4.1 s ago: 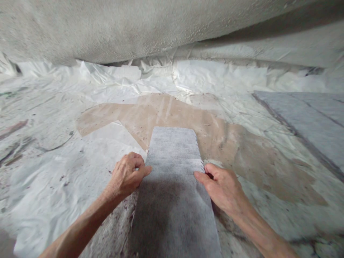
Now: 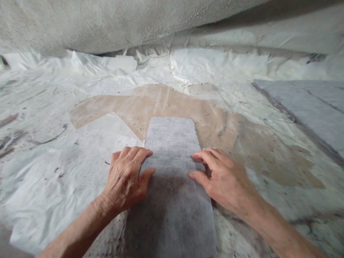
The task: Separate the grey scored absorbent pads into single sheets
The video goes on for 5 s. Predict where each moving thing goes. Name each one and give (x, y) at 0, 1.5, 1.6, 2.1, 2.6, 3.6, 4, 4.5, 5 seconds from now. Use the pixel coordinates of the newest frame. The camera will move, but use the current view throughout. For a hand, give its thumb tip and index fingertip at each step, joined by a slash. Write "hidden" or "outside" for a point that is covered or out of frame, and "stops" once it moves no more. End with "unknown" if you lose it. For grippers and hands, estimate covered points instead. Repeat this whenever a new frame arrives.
stack of grey absorbent pads: (171, 182) (172, 185) (172, 186) (171, 186) (171, 186) (171, 187) stops
left hand: (153, 166)/(152, 155) (150, 167)/(137, 175) (151, 168)/(136, 176) (153, 170)/(148, 163) (149, 169)/(138, 177) (147, 172)/(135, 181) (148, 178)/(145, 166) (144, 177)/(132, 191) (144, 178)/(136, 190)
right hand: (194, 171)/(194, 159) (205, 177)/(218, 186) (203, 178)/(215, 189) (198, 181)/(196, 167) (196, 181)/(203, 179) (206, 184)/(206, 177) (214, 193)/(203, 178) (207, 186)/(206, 196) (208, 189)/(210, 201)

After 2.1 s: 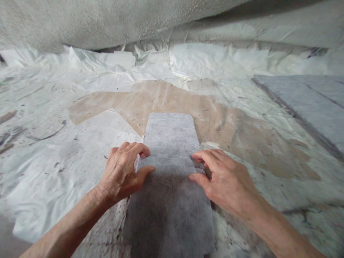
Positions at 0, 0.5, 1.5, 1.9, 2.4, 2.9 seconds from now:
left hand: (152, 164)/(148, 157) (149, 163)/(138, 171) (147, 165)/(134, 175) (147, 172)/(144, 160) (143, 171)/(132, 184) (143, 171)/(136, 183)
right hand: (197, 175)/(195, 160) (195, 175)/(201, 172) (204, 177)/(204, 171) (211, 184)/(201, 170) (205, 179)/(205, 189) (206, 181)/(208, 193)

